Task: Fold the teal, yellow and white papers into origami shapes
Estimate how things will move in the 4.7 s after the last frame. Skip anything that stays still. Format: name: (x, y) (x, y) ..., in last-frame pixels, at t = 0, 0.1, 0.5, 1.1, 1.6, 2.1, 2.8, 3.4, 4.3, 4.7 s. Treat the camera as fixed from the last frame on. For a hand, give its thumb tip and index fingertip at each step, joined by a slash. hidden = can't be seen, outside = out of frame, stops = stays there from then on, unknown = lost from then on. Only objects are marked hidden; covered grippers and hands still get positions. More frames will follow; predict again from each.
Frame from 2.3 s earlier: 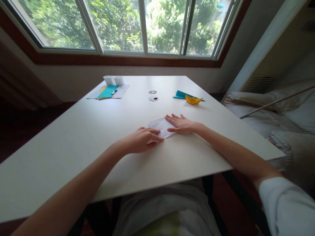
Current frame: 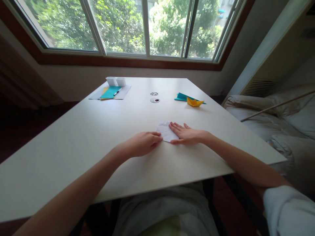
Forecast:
white origami paper: (167, 132) (168, 132) (170, 139) (171, 135) (165, 133) (169, 133) (170, 134) (170, 137) stops
left hand: (159, 144)/(165, 142) (158, 144)/(165, 142) (157, 150)/(168, 148) (157, 146)/(166, 144) (166, 148)/(172, 144) (163, 142)/(165, 136) (171, 150)/(168, 137) stops
right hand: (171, 143)/(168, 126) (172, 140)/(170, 124) (167, 149)/(159, 131) (176, 131)/(174, 118) (172, 132)/(168, 129) (174, 133)/(173, 121) (174, 130)/(172, 122) (176, 130)/(170, 131) (168, 128)/(167, 127) (166, 129)/(169, 126)

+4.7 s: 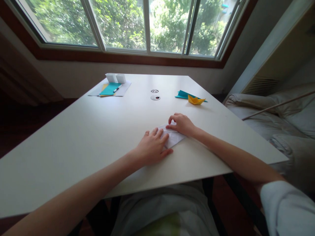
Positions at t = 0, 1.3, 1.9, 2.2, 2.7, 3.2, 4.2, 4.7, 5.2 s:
white origami paper: (171, 136) (165, 135) (169, 135) stops
left hand: (172, 149)/(169, 137) (160, 132)/(163, 131) (161, 138)/(164, 132) (161, 138)/(164, 132) (161, 138)/(165, 132) (163, 139)/(165, 132) (166, 140)/(169, 134) stops
right hand: (167, 127)/(170, 124) (172, 133)/(163, 131) (183, 131)/(173, 126) (182, 133)/(173, 127) (181, 132)/(173, 131) (174, 128)/(174, 128) (170, 127)/(174, 126) (170, 140)/(179, 138) (172, 150)/(181, 142)

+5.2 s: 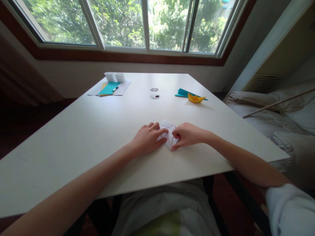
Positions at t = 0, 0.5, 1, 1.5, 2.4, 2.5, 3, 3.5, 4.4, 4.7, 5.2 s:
white origami paper: (169, 134) (170, 135) (162, 131) (161, 133) (161, 137) (162, 137) (161, 131) (165, 125) (169, 136) (169, 137) (168, 138)
left hand: (166, 138)/(168, 132) (165, 138)/(169, 132) (154, 126)/(153, 123) (156, 128)/(153, 123) (158, 130)/(153, 125) (159, 129)/(155, 122) (156, 126)/(155, 119) (154, 115)/(159, 120) (155, 133)/(157, 132) (154, 134)/(159, 135) (150, 140)/(156, 141)
right hand: (172, 148)/(181, 140) (174, 126)/(178, 125) (179, 130)/(168, 130) (175, 133)/(166, 131) (173, 134)/(165, 132) (173, 132)/(164, 132) (173, 130)/(164, 124) (172, 120)/(169, 120) (173, 128)/(171, 126) (174, 128)/(171, 130) (173, 132)/(171, 133)

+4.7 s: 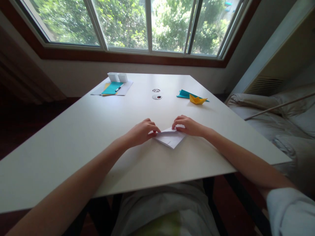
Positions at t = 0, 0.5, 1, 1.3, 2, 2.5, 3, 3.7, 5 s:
left hand: (157, 134)/(161, 135) (153, 140)/(158, 141) (149, 143)/(151, 144) (151, 132)/(154, 133) (160, 138)/(163, 139) (159, 138)/(163, 139) (161, 141)/(165, 143) (161, 138)/(167, 136) (164, 139)/(166, 139)
right hand: (176, 129)/(173, 131) (175, 132)/(173, 134) (175, 133)/(172, 134) (176, 133)/(172, 134) (175, 132)/(169, 132) (178, 132)/(174, 133) (178, 132)/(171, 133) (182, 131)/(172, 131) (170, 142)/(178, 137)

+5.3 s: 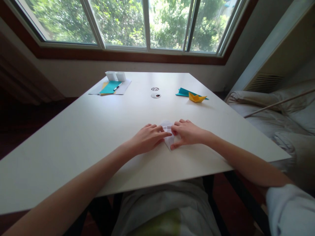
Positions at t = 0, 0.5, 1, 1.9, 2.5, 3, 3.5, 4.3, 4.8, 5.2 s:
left hand: (164, 138)/(171, 136) (163, 139)/(171, 138) (163, 139)/(170, 138) (161, 139)/(170, 137) (161, 129)/(160, 127) (160, 130)/(161, 129) (159, 134)/(163, 135) (158, 138)/(168, 137) (160, 136)/(165, 134) (161, 132)/(160, 131)
right hand: (171, 149)/(174, 136) (178, 139)/(170, 129) (175, 134)/(168, 126) (173, 128)/(168, 128) (171, 130)/(170, 124) (172, 131)/(171, 126) (174, 134)/(170, 136) (178, 135)/(173, 136) (173, 134)/(171, 133) (171, 128)/(171, 130)

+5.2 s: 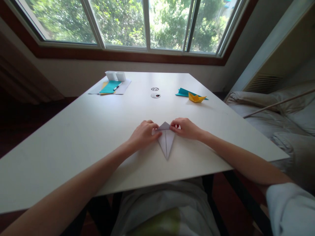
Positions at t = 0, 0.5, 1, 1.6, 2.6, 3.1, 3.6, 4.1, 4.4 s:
white origami paper: (166, 138) (167, 134) (166, 131) (160, 125) (166, 116) (169, 118) stops
left hand: (160, 132)/(160, 131) (164, 128)/(161, 127) (162, 123)/(158, 123) (154, 119)/(147, 115) (164, 128)/(165, 128) (162, 132)/(163, 133) (160, 125)/(160, 125) (159, 121)/(158, 119) (160, 122)/(158, 120)
right hand: (171, 128)/(171, 130) (169, 124)/(169, 125) (171, 123)/(168, 118) (170, 124)/(168, 111) (171, 118)/(171, 109) (172, 119)/(169, 118) (174, 119)/(175, 118) (178, 119)/(174, 118) (177, 119)/(174, 119)

